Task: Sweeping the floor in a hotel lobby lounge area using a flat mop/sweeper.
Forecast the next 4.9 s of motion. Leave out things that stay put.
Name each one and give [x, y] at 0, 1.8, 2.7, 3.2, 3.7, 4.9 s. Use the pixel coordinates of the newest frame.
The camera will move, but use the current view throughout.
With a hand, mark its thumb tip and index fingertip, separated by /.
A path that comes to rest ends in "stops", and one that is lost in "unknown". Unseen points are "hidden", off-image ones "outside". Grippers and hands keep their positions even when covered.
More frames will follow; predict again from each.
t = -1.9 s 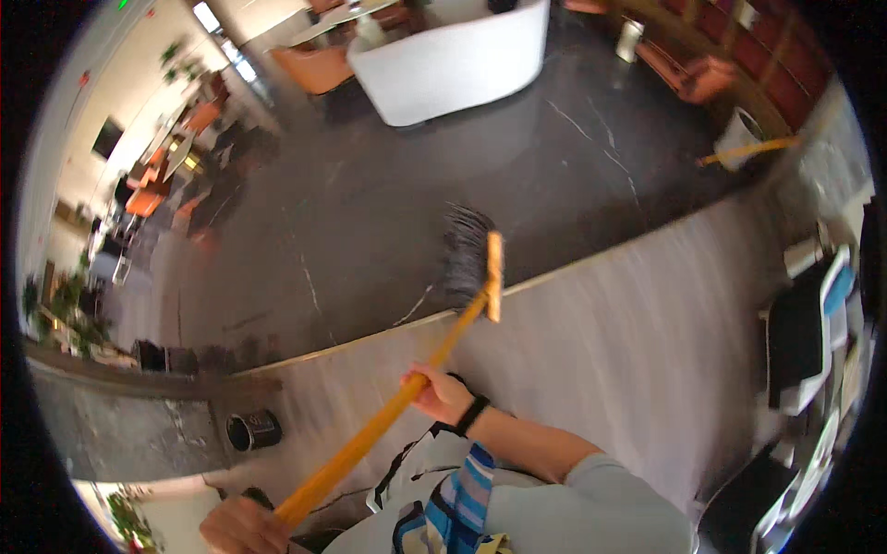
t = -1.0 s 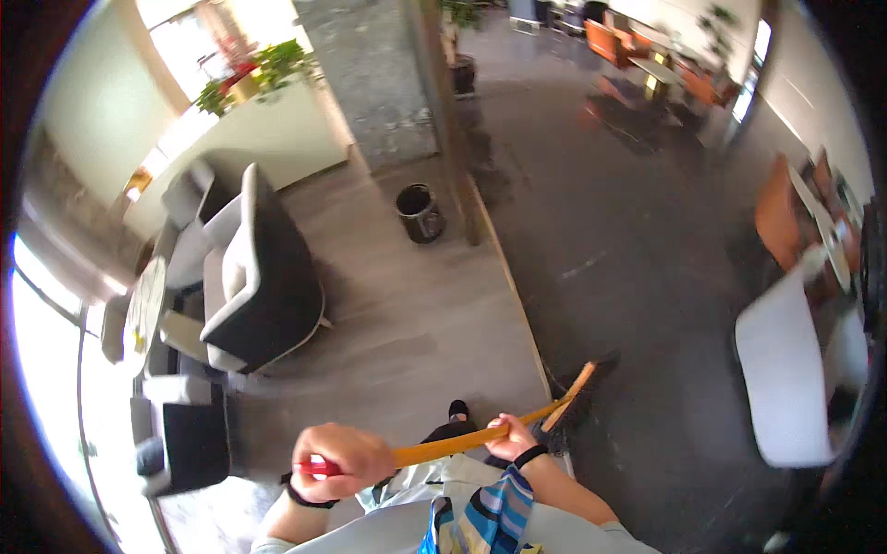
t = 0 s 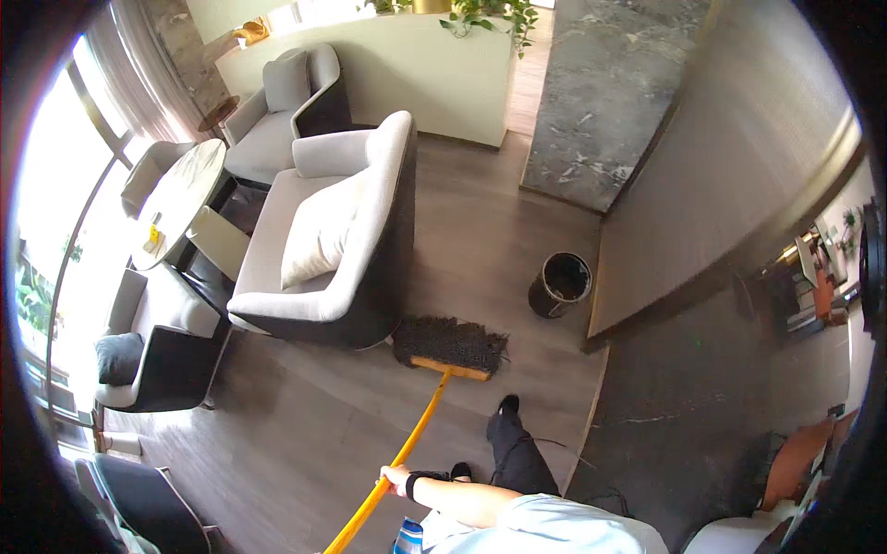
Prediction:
yellow-handled mop: [413, 439] [464, 137] [500, 164] [506, 198] [461, 175] [482, 182]
grey armchair with cream cushion: [330, 247] [330, 247] [334, 256] [346, 297] [344, 302] [352, 301]
left hand: outside [459, 125]/[449, 120] [403, 196]/[375, 185] [418, 280]/[383, 254] [421, 289]/[379, 267] [427, 258]/[376, 251]
right hand: [379, 472]/[379, 470] [454, 179]/[455, 185] [508, 178]/[511, 175] [557, 210]/[563, 211] [494, 184]/[498, 185] [537, 194]/[546, 199]

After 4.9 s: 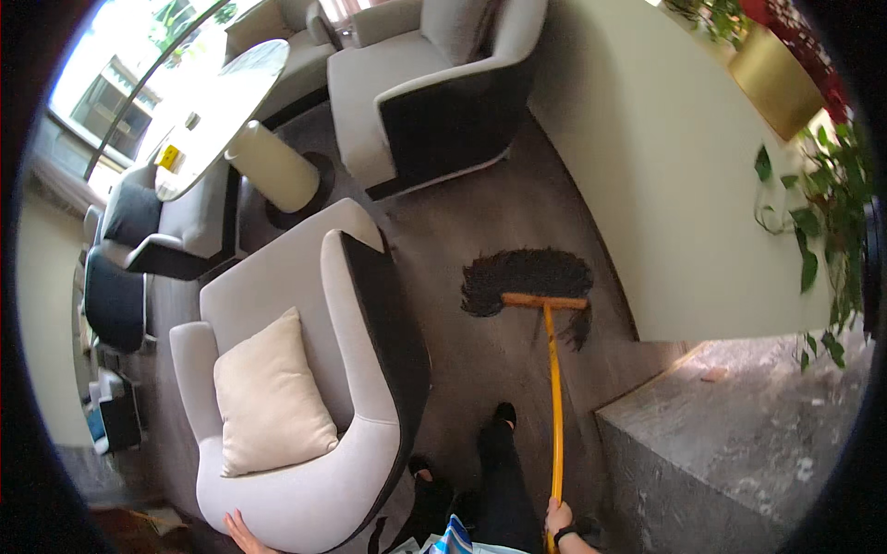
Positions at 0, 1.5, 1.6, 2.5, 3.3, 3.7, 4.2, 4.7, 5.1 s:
yellow-handled mop: [557, 402] outside [304, 552] outside [175, 506] [198, 520] outside outside outside
grey armchair with cream cushion: [305, 388] [298, 366] stops
left hand: [272, 549]/[239, 515] outside outside outside [121, 511]/[127, 514] [130, 500]/[133, 503] outside [154, 551]/[156, 545] outside
right hand: [553, 496]/[551, 508] [343, 523]/[342, 525] [338, 523]/[336, 524] [227, 544]/[227, 546] [162, 507]/[164, 509] [188, 502]/[190, 503] [279, 545]/[278, 545] [237, 525]/[236, 527] [301, 544]/[299, 543]

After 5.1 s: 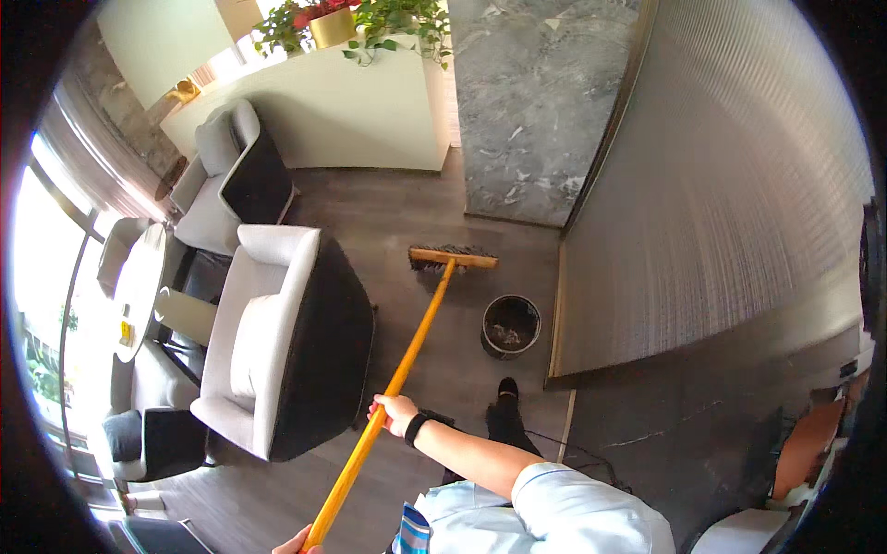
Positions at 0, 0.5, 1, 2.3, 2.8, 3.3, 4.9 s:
yellow-handled mop: [402, 371] [478, 294] [495, 263] [502, 352] [505, 442] outside outside
black trash bin: [510, 325] [510, 325] [510, 325] [448, 256] stops
left hand: [312, 545]/[305, 530] [408, 353]/[401, 349] [454, 322]/[444, 307] [491, 474]/[477, 452] outside unknown
right hand: [373, 396]/[373, 400] [461, 315]/[458, 318] [493, 285]/[491, 290] [502, 365]/[502, 372] [495, 451]/[495, 453] outside outside

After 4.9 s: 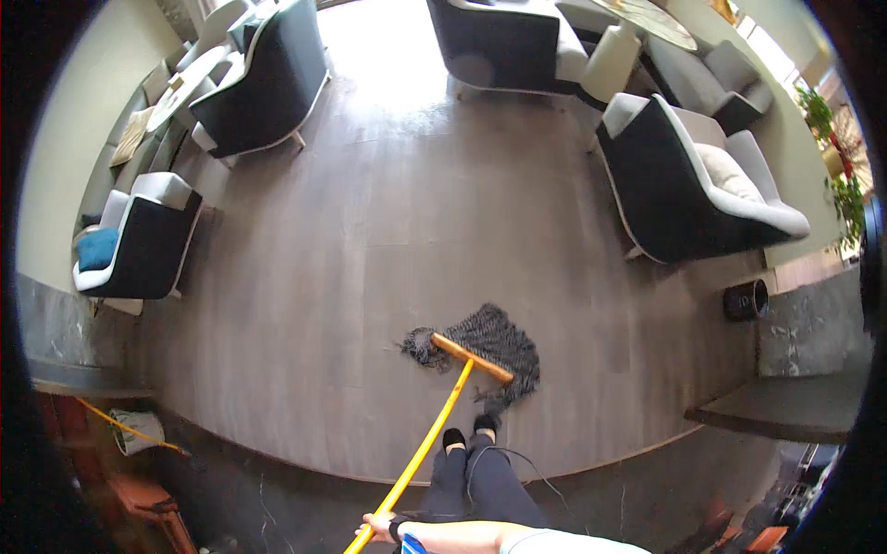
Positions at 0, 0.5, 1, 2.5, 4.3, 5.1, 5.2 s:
yellow-handled mop: [425, 446] [435, 262] [380, 293] [300, 177] [243, 291] [232, 215] [232, 225]
left hand: outside [413, 429]/[418, 436] [315, 480]/[325, 493] [253, 266]/[252, 277] [174, 422]/[177, 432] [192, 293]/[192, 305] [176, 318]/[176, 329]
right hand: [363, 516]/[365, 517] [426, 307]/[427, 312] [370, 371]/[370, 378] [303, 215]/[310, 214] [199, 339]/[200, 345] [232, 236]/[233, 240] [217, 261]/[217, 267]

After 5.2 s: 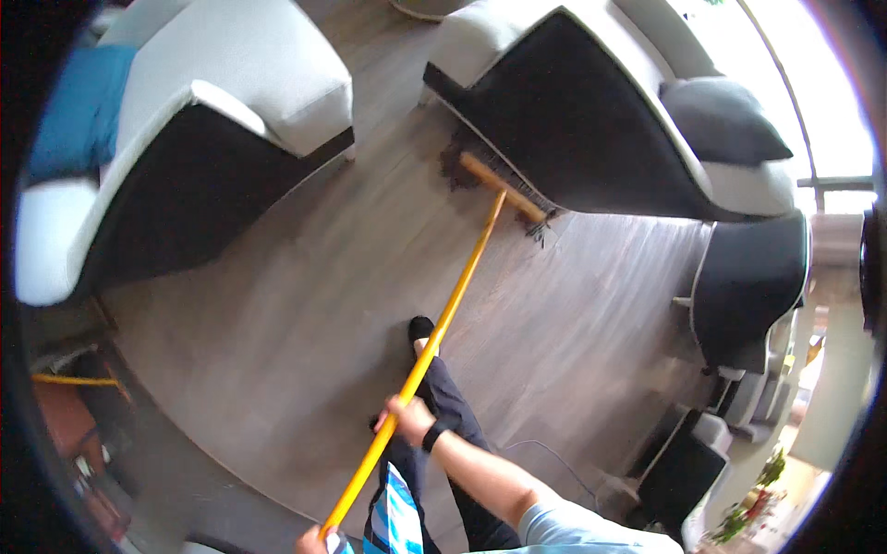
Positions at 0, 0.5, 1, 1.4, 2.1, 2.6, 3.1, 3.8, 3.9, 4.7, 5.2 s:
yellow-handled mop: [434, 342] [417, 416] [567, 316] [501, 425] outside hidden outside outside outside outside outside
left hand: [334, 532]/[330, 541] [226, 522]/[225, 531] [484, 478]/[464, 477] outside unknown
right hand: [387, 403]/[383, 411] [371, 435]/[362, 439] [536, 324]/[533, 330] [451, 410]/[447, 405] [259, 383]/[252, 406] [172, 69]/[169, 92] [259, 48]/[259, 65] [412, 11]/[412, 13] [394, 16]/[394, 19] [305, 7]/[312, 14] [337, 56]/[342, 61]

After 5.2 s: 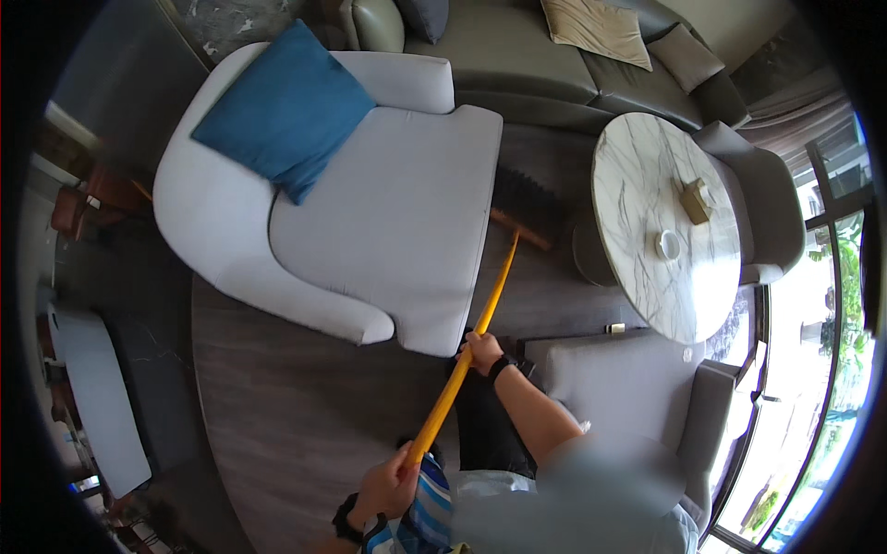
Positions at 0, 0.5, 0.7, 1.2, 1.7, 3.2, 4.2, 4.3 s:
yellow-handled mop: [482, 325] [356, 515] [301, 501] [352, 416] [297, 433] [321, 405] [133, 215] [136, 202]
grey armchair with blue cushion: [340, 208] [340, 208] [340, 208] [340, 208] [353, 189] [357, 180] [175, 106] [175, 106]
left hand: [419, 467]/[416, 450] outside [227, 540]/[222, 533] [136, 261]/[131, 237] [214, 123]/[222, 118] [244, 219]/[267, 219] [72, 200]/[79, 199] [71, 187]/[80, 188]
right hand: [468, 334]/[468, 336] [391, 458]/[389, 463] [353, 460]/[346, 462] [361, 415]/[354, 413] [319, 437]/[315, 438] [323, 389]/[322, 389] [166, 235]/[164, 236] [164, 224]/[162, 226]

